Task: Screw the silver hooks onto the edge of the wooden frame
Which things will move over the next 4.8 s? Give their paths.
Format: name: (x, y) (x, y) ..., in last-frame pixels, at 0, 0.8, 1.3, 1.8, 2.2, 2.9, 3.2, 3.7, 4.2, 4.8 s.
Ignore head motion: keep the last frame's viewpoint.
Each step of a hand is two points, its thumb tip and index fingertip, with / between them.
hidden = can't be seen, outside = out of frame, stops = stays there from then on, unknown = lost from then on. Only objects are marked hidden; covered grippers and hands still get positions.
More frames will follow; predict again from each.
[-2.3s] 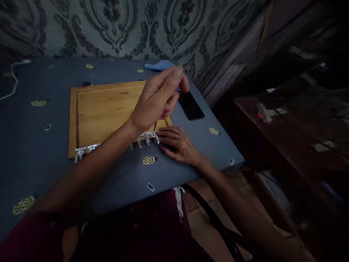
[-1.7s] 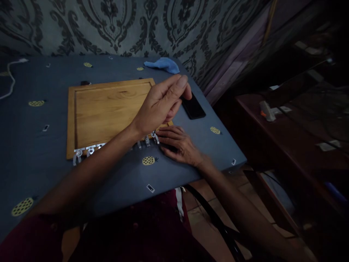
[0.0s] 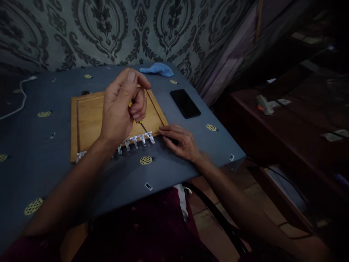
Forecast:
yellow and black screwdriver: (134, 111) (166, 118) (168, 114) (170, 118) (168, 120) (166, 122) (160, 122) (148, 123) stops
right hand: (164, 138)/(157, 133) (157, 124)/(154, 114) (164, 119)/(154, 113) (163, 123)/(159, 117) (160, 126)/(156, 119) (156, 128)/(154, 124) (157, 120)/(150, 113) (139, 108)/(152, 132) (139, 102)/(156, 125) (142, 96)/(153, 122)

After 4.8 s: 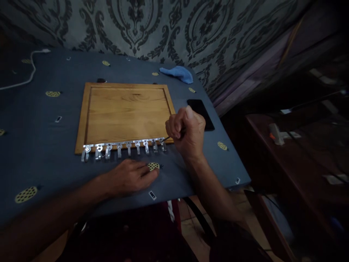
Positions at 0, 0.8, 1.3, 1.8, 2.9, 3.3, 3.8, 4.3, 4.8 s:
yellow and black screwdriver: (177, 132) (207, 139) (204, 136) (183, 128) (177, 133) (177, 135) (177, 133) (180, 129) (179, 130)
left hand: (152, 174)/(152, 174) (173, 215)/(176, 213) (173, 176)/(174, 176) (171, 177)/(173, 178) (171, 176)/(175, 177) (176, 180)/(171, 178) (172, 179)/(163, 179) stops
right hand: (185, 104)/(181, 133) (231, 110)/(211, 142) (225, 109)/(204, 139) (193, 102)/(189, 132) (191, 104)/(187, 135) (204, 106)/(189, 136) (204, 103)/(189, 135) (194, 101)/(189, 133) (191, 105)/(188, 135)

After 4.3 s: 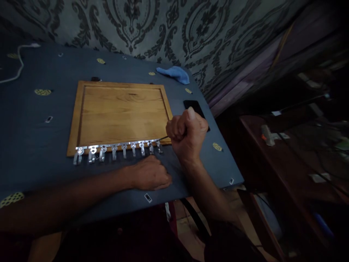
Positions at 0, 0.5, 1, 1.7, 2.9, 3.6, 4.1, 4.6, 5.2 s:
yellow and black screwdriver: (176, 132) (174, 133) (169, 131) (169, 132) (175, 128) (173, 130) (179, 128) (175, 130) (172, 132)
right hand: (189, 104)/(185, 136) (186, 108)/(184, 138) (173, 105)/(173, 132) (179, 100)/(176, 128) (184, 103)/(179, 127) (178, 107)/(176, 129) (193, 106)/(185, 130) (185, 110)/(178, 132) (180, 106)/(181, 135)

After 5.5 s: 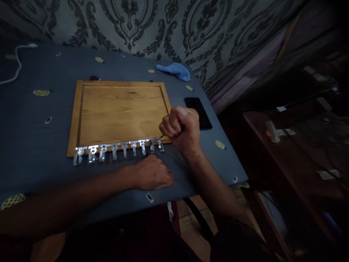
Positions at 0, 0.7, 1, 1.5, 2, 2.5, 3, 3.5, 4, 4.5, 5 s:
yellow and black screwdriver: (172, 130) (171, 132) (180, 127) (180, 128) (178, 130) (180, 133) (182, 133) (178, 133) (178, 131) (182, 131) (177, 132)
right hand: (181, 101)/(182, 131) (175, 107)/(181, 134) (192, 99)/(190, 130) (191, 100)/(191, 130) (189, 101)/(190, 132) (206, 97)/(189, 134) (204, 99)/(190, 134) (189, 106)/(186, 136) (200, 100)/(186, 133) (200, 101)/(190, 136) (198, 101)/(184, 138)

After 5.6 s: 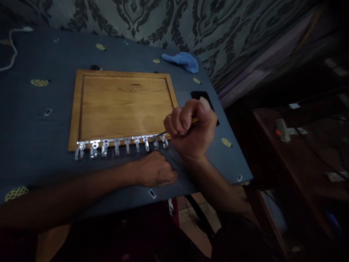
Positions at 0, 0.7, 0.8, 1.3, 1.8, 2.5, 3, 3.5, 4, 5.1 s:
yellow and black screwdriver: (181, 126) (176, 127) (175, 128) (172, 127) (168, 122) (168, 118) (168, 121) (166, 119) (182, 116) (163, 123)
right hand: (196, 95)/(190, 130) (213, 89)/(185, 131) (212, 90)/(183, 131) (190, 92)/(178, 129) (176, 106)/(170, 116) (156, 116)/(163, 121) (158, 123)/(162, 126) (154, 123)/(159, 125) (177, 112)/(172, 117) (153, 122)/(153, 125)

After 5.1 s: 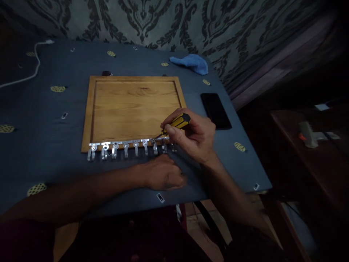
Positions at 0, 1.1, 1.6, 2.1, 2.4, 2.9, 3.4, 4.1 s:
yellow and black screwdriver: (173, 127) (169, 128) (167, 135) (162, 135) (162, 134) (160, 135) (150, 127) (148, 132)
right hand: (163, 126)/(163, 129) (160, 126)/(164, 130) (160, 135)/(161, 133) (155, 136)/(154, 133) (156, 135)/(155, 131) (154, 136)/(152, 133) (149, 113)/(150, 119) (149, 105)/(158, 129)

